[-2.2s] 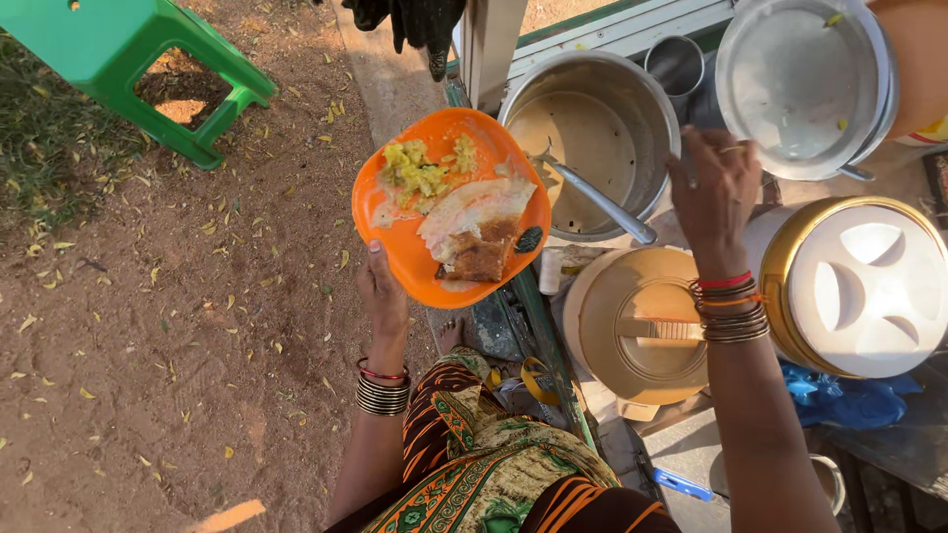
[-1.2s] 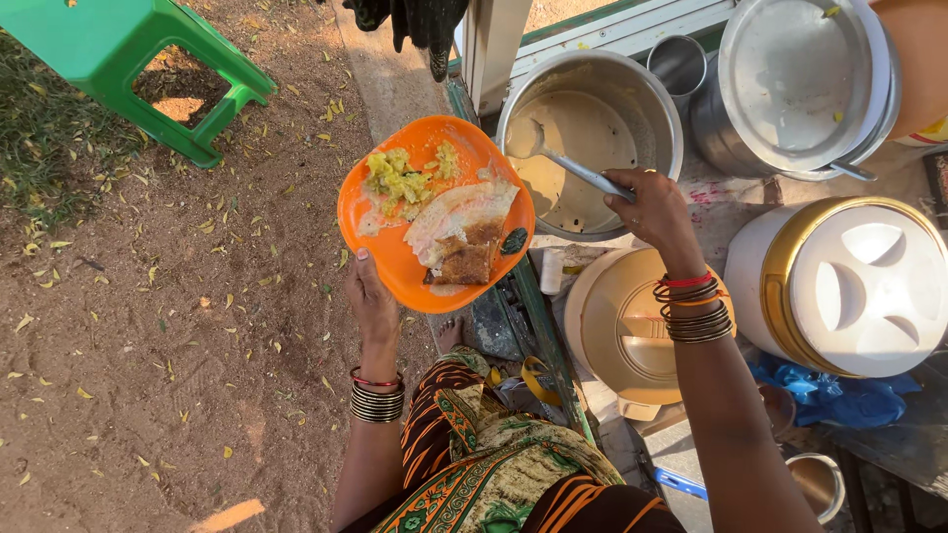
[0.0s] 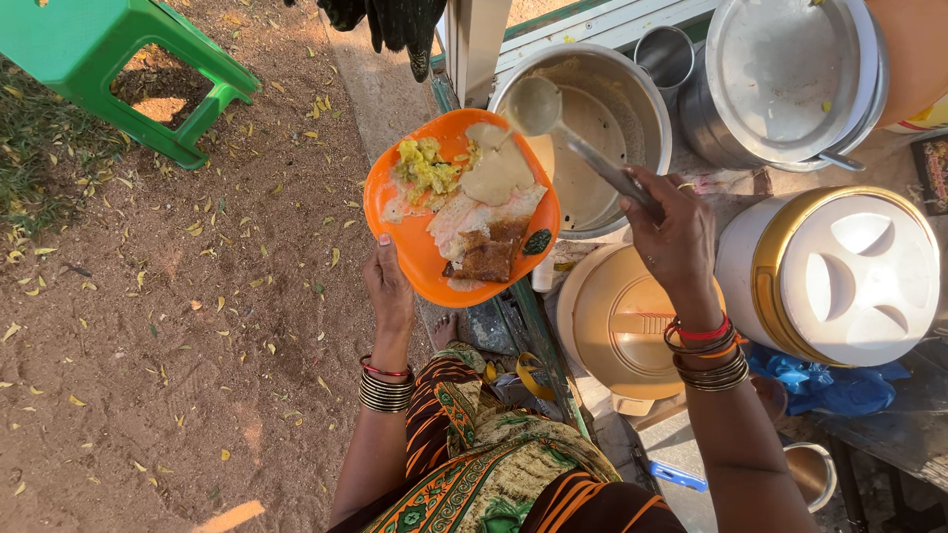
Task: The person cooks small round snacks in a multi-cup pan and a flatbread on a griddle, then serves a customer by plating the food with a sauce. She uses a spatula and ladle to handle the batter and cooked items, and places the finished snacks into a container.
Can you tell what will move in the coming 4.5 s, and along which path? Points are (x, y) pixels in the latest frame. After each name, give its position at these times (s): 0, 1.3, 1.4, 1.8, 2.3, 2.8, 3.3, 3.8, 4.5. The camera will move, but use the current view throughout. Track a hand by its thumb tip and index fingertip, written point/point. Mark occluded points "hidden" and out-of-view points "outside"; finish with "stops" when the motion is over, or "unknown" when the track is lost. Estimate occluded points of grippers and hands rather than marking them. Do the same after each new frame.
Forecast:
orange plate with food: (461, 207) (458, 205) (456, 205) (455, 206) (452, 204) (459, 200) (437, 194) (431, 192) (498, 206)
steel sauce ladle: (582, 150) (563, 173) (565, 172) (587, 145) (590, 139) (586, 153) (569, 161) stops
round aluminium pot lid: (785, 71) (785, 71) (785, 71) (785, 71) (785, 71) (785, 71) (785, 71) (753, 36) (578, 89)
left hand: (384, 241)/(413, 238) (378, 239)/(405, 235) (377, 240)/(404, 232) (378, 236)/(406, 235) (376, 235)/(402, 236) (380, 229)/(404, 223) (356, 223)/(380, 218) (347, 221)/(371, 212) (405, 218)/(429, 216)
right hand: (625, 202)/(629, 169) (611, 218)/(611, 187) (613, 216)/(612, 185) (635, 192)/(637, 164) (627, 175)/(630, 152) (636, 201)/(640, 174) (629, 142)/(642, 106) (665, 134)/(667, 107) (625, 231)/(614, 212)

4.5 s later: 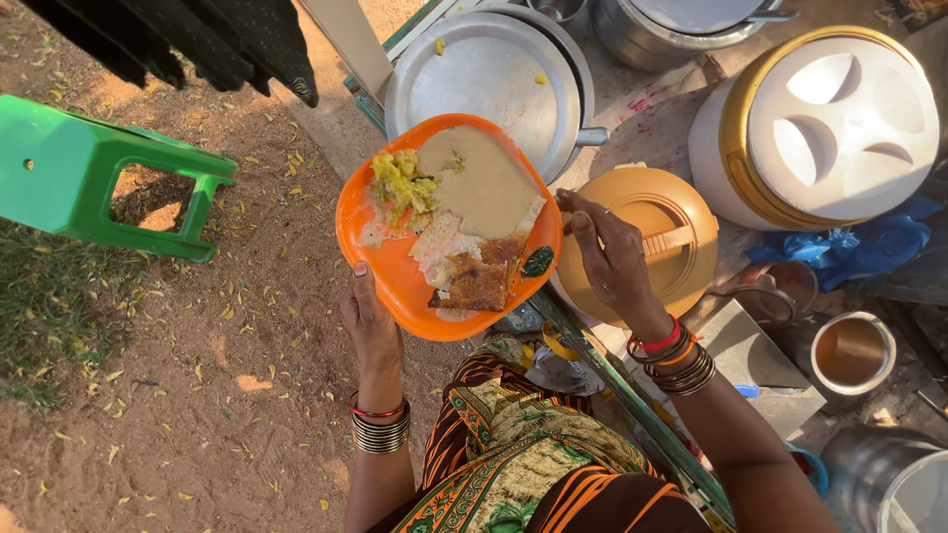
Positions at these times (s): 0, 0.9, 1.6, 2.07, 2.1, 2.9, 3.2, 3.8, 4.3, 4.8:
orange plate with food: (449, 227) (779, 493) outside outside outside outside outside outside outside hidden
left hand: (359, 269)/(388, 256) (647, 394)/(650, 397) outside outside outside outside outside outside outside outside
right hand: (576, 216)/(564, 197) outside outside outside outside outside outside outside outside outside

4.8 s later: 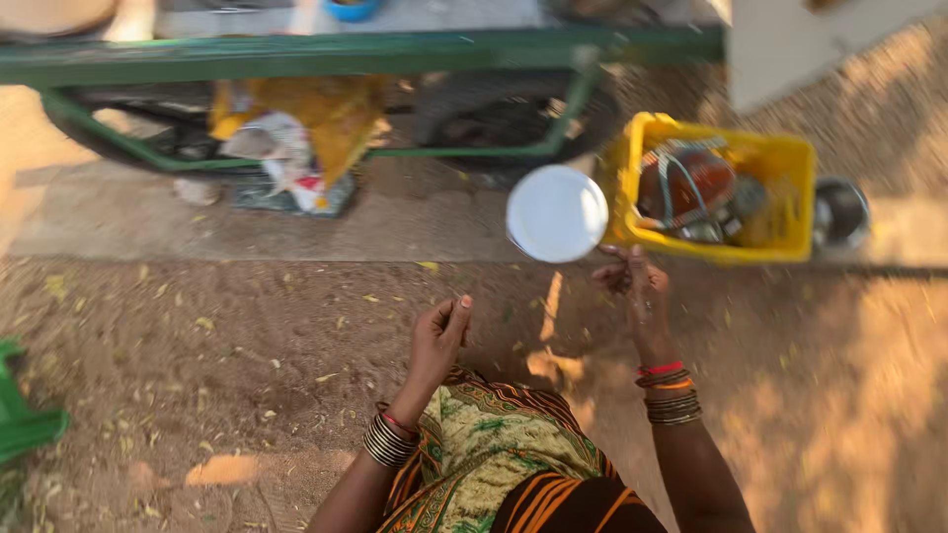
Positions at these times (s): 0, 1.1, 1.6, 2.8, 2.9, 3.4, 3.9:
left hand: (466, 302)/(465, 332) outside outside outside outside outside outside
right hand: (641, 249)/(606, 250) outside outside outside outside outside outside

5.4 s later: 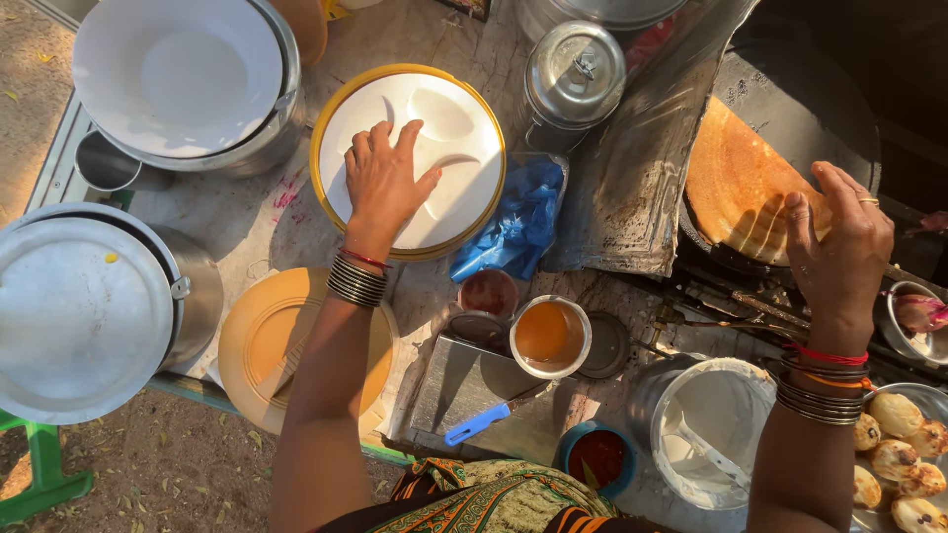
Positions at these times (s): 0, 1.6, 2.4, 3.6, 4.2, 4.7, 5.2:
freshly cooked dosa flatbread: (748, 185) (525, 100) (404, 178) hidden hidden hidden hidden
white casserole lid: (409, 160) (248, 210) (241, 210) (380, 141) (377, 136) (385, 141) (383, 127)
left hand: (437, 172)/(418, 125) (261, 233)/(219, 196) (253, 233)/(216, 190) (405, 159)/(391, 115) (400, 155)/(386, 113) (414, 156)/(402, 118) (399, 146)/(389, 108)
right hand: (799, 195)/(816, 180) (478, 105)/(484, 60) (407, 173)/(382, 140) (495, 153)/(489, 140) (484, 183)/(477, 151) (508, 258)/(487, 217) (511, 353)/(513, 319)

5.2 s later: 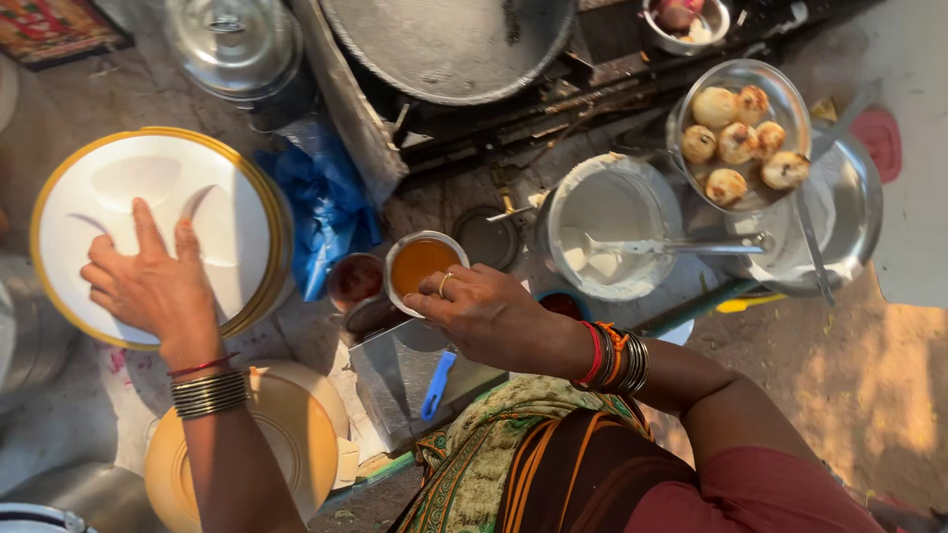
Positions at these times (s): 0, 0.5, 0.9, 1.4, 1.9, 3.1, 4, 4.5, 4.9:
white casserole lid: (153, 237) (196, 359) stops
steel plate of round snacks: (744, 135) (744, 135) (695, 158) (586, 229) (471, 402) (411, 434) (383, 419) (389, 385) (377, 382)
blue-handled knife: (441, 370) (441, 370) (441, 370) (441, 370) hidden hidden (474, 372) (488, 300) (466, 260)
left hand: (189, 238)/(141, 215) (447, 243)/(431, 221) (644, 208)/(627, 185) (542, 291)/(518, 270) (455, 462)/(433, 445) (395, 514)/(376, 496) (362, 496)/(343, 479) (359, 457)/(338, 447) (370, 465)/(360, 461)
right hand: (433, 324)/(410, 298) (766, 243)/(770, 223) (760, 157)/(750, 146) (659, 204)/(644, 187) (528, 349)/(503, 341) (376, 258)/(352, 250) (470, 389)/(464, 366) (488, 330)/(482, 307) (489, 297)/(483, 274)

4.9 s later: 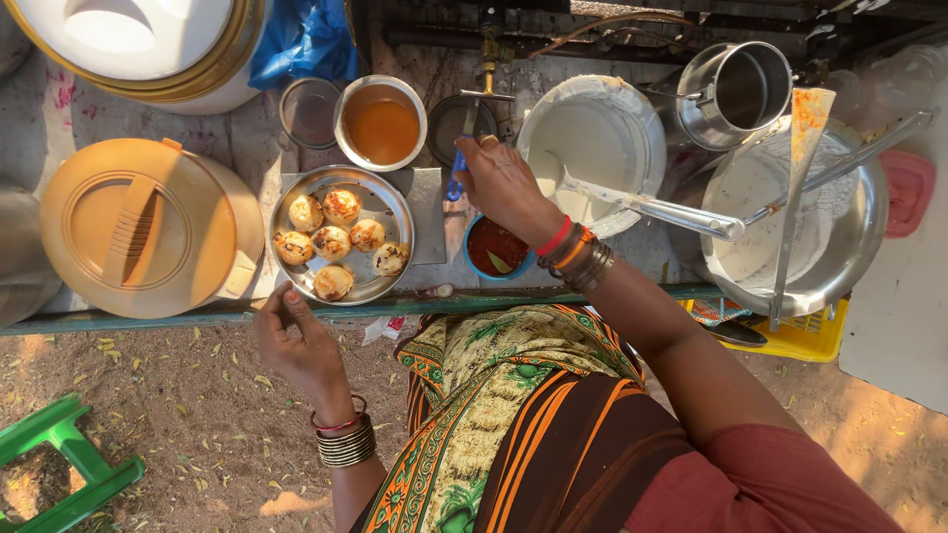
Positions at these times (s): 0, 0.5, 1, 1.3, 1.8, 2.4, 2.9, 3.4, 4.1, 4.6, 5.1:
long steel spatula: (794, 200) (794, 200) (794, 200) (852, 188) outside (916, 76) (894, 128) outside outside outside outside
small steel oil can: (736, 93) (736, 93) (736, 93) (801, 85) (836, 63) (828, 58) (787, 71) (801, 68) (801, 65) (792, 73) (799, 66)
left hand: (296, 292)/(289, 288) (438, 253)/(424, 265) (661, 161)/(660, 145) (693, 153)/(693, 98) (707, 145)/(716, 112) (710, 137)/(709, 114) (690, 150)/(674, 125) (697, 152)/(685, 120) (695, 151)/(683, 124) stops
right hand: (464, 178)/(464, 150) (750, 200)/(766, 187) (796, 245)/(822, 222) (820, 258)/(830, 231) outside (869, 118)/(856, 107) (894, 187)/(890, 161) outside outside outside outside

